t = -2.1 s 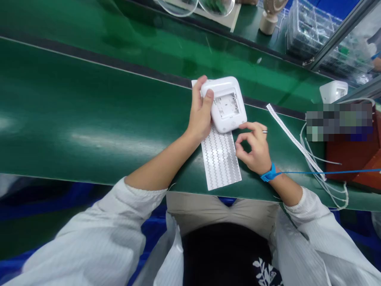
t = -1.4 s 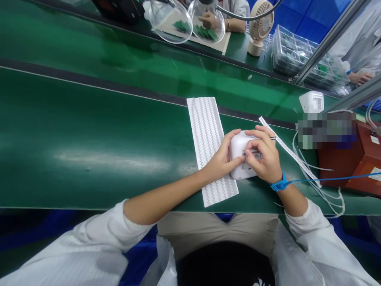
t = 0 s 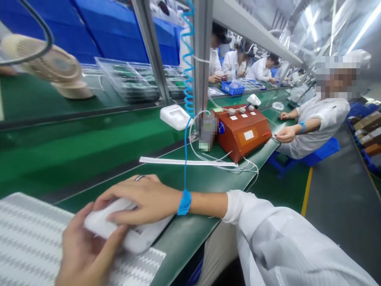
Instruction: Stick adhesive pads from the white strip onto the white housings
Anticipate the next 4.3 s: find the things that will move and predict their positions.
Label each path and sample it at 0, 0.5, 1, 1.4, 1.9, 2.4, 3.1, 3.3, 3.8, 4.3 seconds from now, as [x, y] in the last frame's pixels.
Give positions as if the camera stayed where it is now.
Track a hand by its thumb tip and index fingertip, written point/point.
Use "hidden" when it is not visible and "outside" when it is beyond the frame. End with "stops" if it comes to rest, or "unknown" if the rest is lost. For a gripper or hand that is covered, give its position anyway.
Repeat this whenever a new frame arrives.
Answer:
white plastic housing: [128, 225] [135, 212] [134, 209] [141, 207] [140, 210] [98, 237] [106, 237] [108, 240] [99, 246] [89, 247]
small dark blue plug: hidden hidden hidden [271, 141] [202, 163] [128, 190] [122, 205] [117, 216] [115, 228] [118, 230]
right hand: [102, 224]/[100, 212] [216, 157]/[217, 154] [274, 139]/[271, 140] [270, 140]/[272, 141] [202, 165]/[202, 160] [121, 193]/[129, 187] [117, 208]/[119, 206] [122, 214]/[117, 216] [121, 222]/[110, 233] [124, 224]/[117, 232]

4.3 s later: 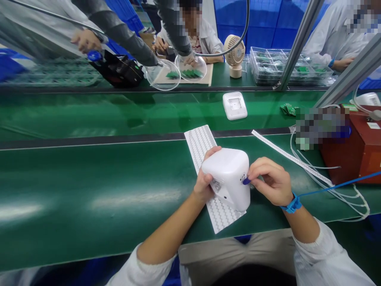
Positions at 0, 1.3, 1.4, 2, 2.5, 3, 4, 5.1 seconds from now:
white plastic housing: [228, 177] [232, 172] [232, 167] [229, 164] [229, 173] [230, 185] [228, 180] [230, 180]
small dark blue plug: [246, 181] [251, 166] [255, 160] [253, 156] [252, 169] [253, 191] [245, 186] [246, 179]
left hand: [209, 175]/[218, 148] [220, 168]/[219, 146] [223, 166]/[216, 142] [229, 162]/[217, 141] [214, 158]/[223, 147] [209, 170]/[226, 153] [212, 179]/[221, 153] [218, 168]/[225, 150]
right hand: [249, 179]/[246, 182] [250, 164]/[253, 166] [253, 159]/[255, 161] [251, 155]/[251, 158] [251, 168]/[251, 167] [255, 190]/[253, 188] [247, 185]/[247, 186] [244, 179]/[251, 177]

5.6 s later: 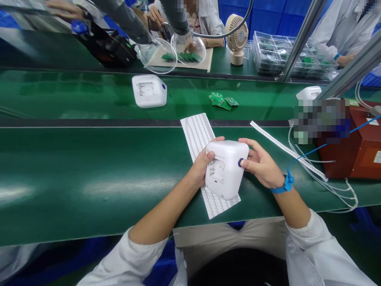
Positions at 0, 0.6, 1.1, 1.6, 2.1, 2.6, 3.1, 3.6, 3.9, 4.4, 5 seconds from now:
white plastic housing: hidden hidden hidden hidden hidden hidden [245, 156] [201, 152] [198, 159] [214, 153] hidden
small dark blue plug: [240, 163] [244, 161] [241, 163] [241, 162] [245, 164] [249, 166] [235, 144] [219, 154] [221, 153] [222, 152] [240, 134]
left hand: [213, 152]/[223, 140] [216, 152]/[222, 142] [213, 149]/[224, 141] [213, 150]/[222, 142] [211, 154]/[219, 142] [207, 164]/[210, 141] [201, 148]/[204, 134] [226, 154]/[218, 131] [222, 152]/[219, 130] [219, 153]/[216, 130] [207, 145]/[210, 128]
right hand: [238, 164]/[238, 143] [237, 160]/[239, 144] [237, 157]/[238, 146] [236, 158]/[239, 146] [233, 164]/[235, 145] [244, 160]/[231, 145] [222, 176]/[218, 152] [238, 162]/[231, 143] [238, 161]/[232, 143] [236, 162]/[230, 143] [233, 159]/[231, 143]

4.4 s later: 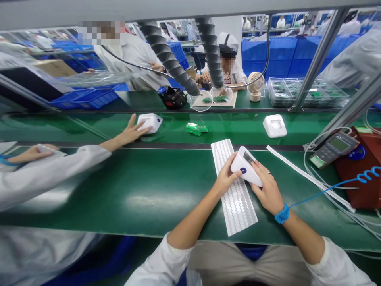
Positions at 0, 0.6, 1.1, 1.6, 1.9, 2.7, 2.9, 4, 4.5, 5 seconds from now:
white plastic housing: [247, 166] [257, 164] [271, 137] [279, 111] [273, 113] [256, 119] [256, 119] [256, 119] [252, 115] [262, 117]
white plastic housing: [274, 126] [274, 126] [274, 126] [274, 126] [274, 126] [237, 134] [243, 154] [256, 163] stops
small dark blue plug: [243, 170] [258, 157] [281, 128] [284, 107] [279, 107] [268, 109] [268, 109] hidden [250, 108] [265, 114]
left hand: [240, 172]/[238, 153] [231, 165]/[233, 151] [237, 162]/[234, 151] [237, 161]/[236, 154] [237, 161]/[237, 155] [222, 153]/[227, 152] [230, 155]/[231, 151] [236, 161]/[238, 158] [252, 127]/[241, 118] [242, 133]/[245, 121]
right hand: [254, 182]/[249, 164] [252, 178]/[250, 164] [268, 144]/[273, 139] [277, 119]/[283, 118] [275, 118]/[283, 115] [244, 147]/[257, 129] [249, 166]/[260, 145] [246, 195]/[243, 193] [242, 194]/[241, 196] [262, 166]/[256, 163]

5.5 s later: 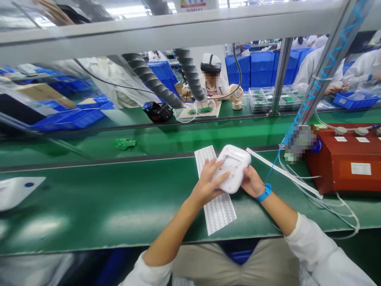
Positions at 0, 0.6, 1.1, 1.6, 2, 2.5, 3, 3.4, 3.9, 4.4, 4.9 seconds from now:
white plastic housing: [232, 168] [199, 160] [195, 160] [196, 160] [196, 160] [197, 161] [199, 161] [213, 172] [216, 170] [216, 170] [220, 170]
small dark blue plug: [223, 131] [207, 147] hidden hidden hidden hidden hidden hidden hidden hidden hidden
left hand: [227, 189]/[227, 172] [200, 154]/[206, 152] [201, 152]/[200, 150] [202, 151]/[201, 149] [201, 152]/[201, 150] [200, 152]/[200, 149] [201, 154]/[200, 148] [218, 173]/[213, 155] [224, 178]/[214, 158] [225, 181]/[213, 159] [228, 186]/[213, 162]
right hand: [241, 167]/[233, 159] [228, 179]/[227, 178] [230, 195]/[227, 195] [231, 195]/[228, 196] [231, 195]/[228, 196] [231, 195]/[227, 195] [230, 191]/[228, 192] [237, 171]/[239, 173] [238, 169]/[238, 171] [239, 169]/[239, 171] [237, 169]/[244, 169]

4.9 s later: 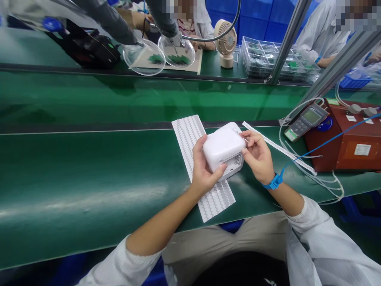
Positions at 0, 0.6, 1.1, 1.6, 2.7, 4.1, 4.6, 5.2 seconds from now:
white plastic housing: [225, 152] [238, 163] [236, 160] [239, 135] [241, 88] stops
left hand: [226, 168]/[205, 138] [220, 159]/[212, 136] [210, 153]/[207, 134] [212, 147]/[203, 126] [218, 143]/[219, 130] [204, 222]/[186, 214] unknown
right hand: [240, 149]/[247, 148] [238, 148]/[238, 139] [238, 150]/[233, 133] [238, 140]/[240, 128] [244, 113]/[250, 104] [216, 180]/[211, 182] [218, 183]/[213, 185] [217, 186]/[215, 182]

